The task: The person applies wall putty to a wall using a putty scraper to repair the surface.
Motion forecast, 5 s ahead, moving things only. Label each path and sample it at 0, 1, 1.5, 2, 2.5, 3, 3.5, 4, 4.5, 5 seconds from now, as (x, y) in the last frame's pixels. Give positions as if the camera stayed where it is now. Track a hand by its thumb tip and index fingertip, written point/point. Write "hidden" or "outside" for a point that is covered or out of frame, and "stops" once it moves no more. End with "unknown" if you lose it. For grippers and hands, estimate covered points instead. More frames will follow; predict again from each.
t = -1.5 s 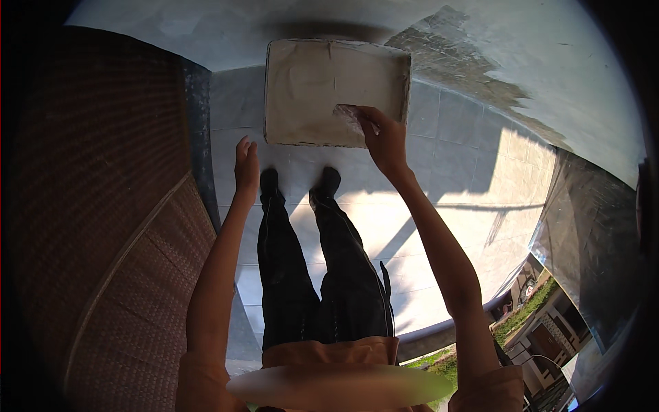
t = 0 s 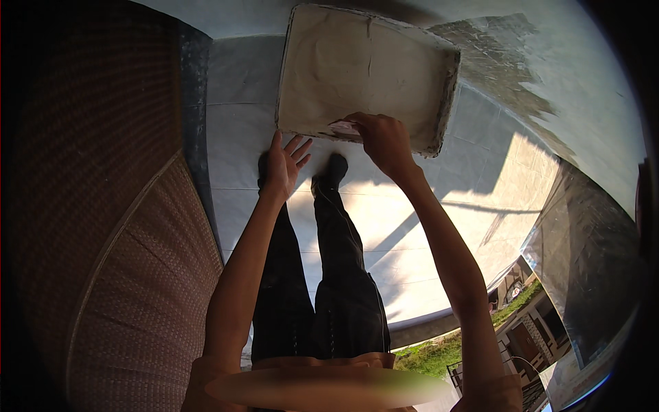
red putty scraper: (345, 128) (432, 42) hidden hidden hidden hidden hidden hidden hidden hidden
right hand: (355, 127)/(348, 120) (470, 50)/(448, 31) unknown

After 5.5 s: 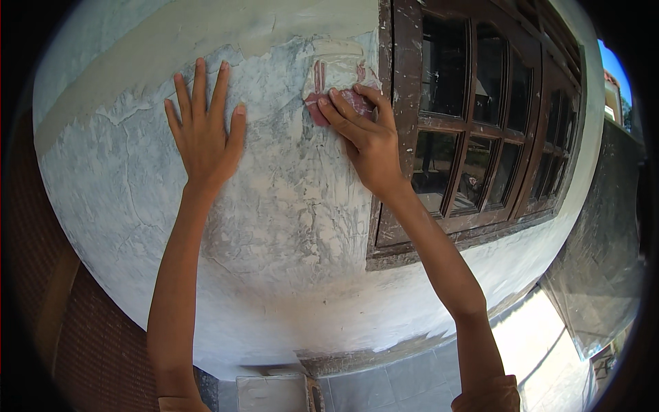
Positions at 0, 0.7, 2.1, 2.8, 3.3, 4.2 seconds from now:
red putty scraper: (341, 90) (394, 81) (396, 53) (363, 72) (395, 62) (411, 42)
right hand: (343, 130)/(322, 104) (414, 83)/(419, 59) (415, 47)/(423, 32) (398, 64)/(407, 45) (417, 55)/(423, 39) (429, 36)/(433, 21)

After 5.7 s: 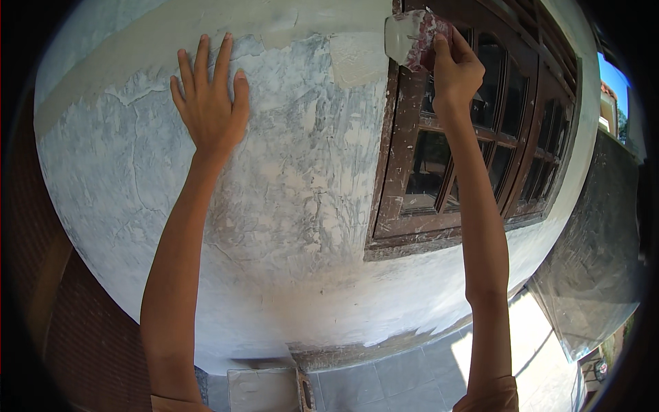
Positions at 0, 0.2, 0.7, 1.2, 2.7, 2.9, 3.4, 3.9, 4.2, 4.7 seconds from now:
red putty scraper: (416, 40) (366, 54) (374, 70) (385, 76) (415, 39) (411, 39) (392, 44) (410, 33) (417, 32) (417, 36)
right hand: (432, 35)/(438, 26) (397, 45)/(405, 31) (405, 63)/(411, 50) (411, 70)/(417, 58) (435, 35)/(441, 24) (434, 38)/(438, 27) (418, 37)/(423, 23) (439, 30)/(442, 19) (438, 28)/(440, 18) (434, 32)/(439, 21)

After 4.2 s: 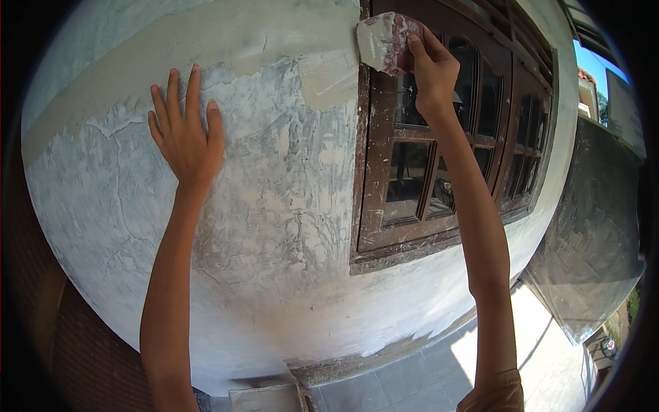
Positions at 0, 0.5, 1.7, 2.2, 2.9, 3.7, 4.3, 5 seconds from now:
red putty scraper: (389, 43) (389, 48) (364, 71) (391, 80) (348, 88) (401, 54) (384, 76) (333, 83)
right hand: (410, 37)/(412, 27) (405, 43)/(411, 30) (389, 62)/(394, 48) (412, 75)/(416, 62) (373, 81)/(379, 65) (422, 48)/(425, 37) (409, 71)/(412, 57) (360, 76)/(369, 61)

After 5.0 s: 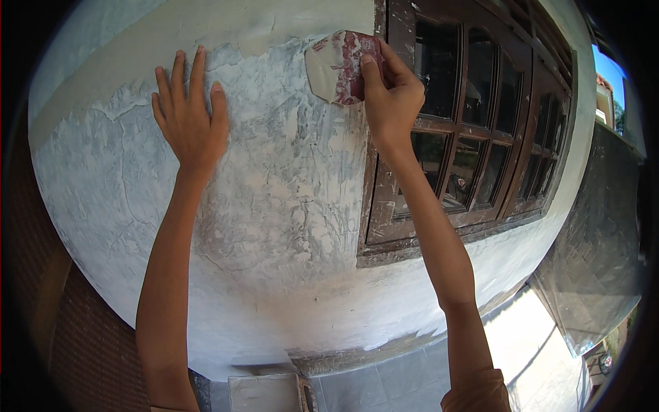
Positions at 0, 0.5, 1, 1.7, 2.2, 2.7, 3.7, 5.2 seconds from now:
red putty scraper: (343, 67) (401, 74) (300, 105) (246, 347) (265, 407) outside outside (237, 348)
right hand: (372, 60)/(382, 46) (428, 71)/(432, 58) (326, 90)/(346, 73) (251, 345)/(260, 335) (270, 407)/(273, 400) outside outside (242, 348)/(244, 339)

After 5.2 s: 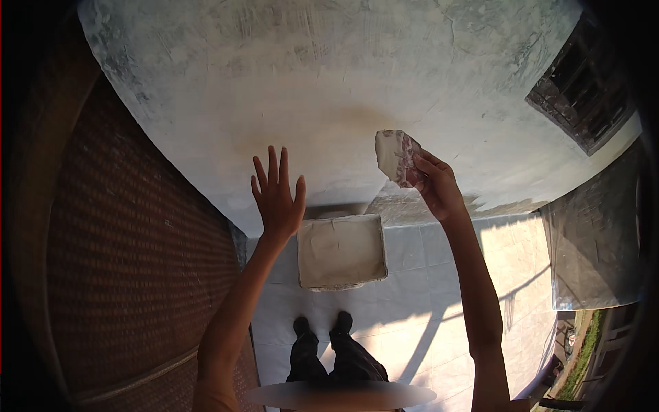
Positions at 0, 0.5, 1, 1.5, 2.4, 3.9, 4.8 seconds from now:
red putty scraper: (398, 159) (547, 13) hidden hidden hidden hidden hidden
right hand: (417, 155)/(407, 148) (568, 33)/(555, 25) unknown

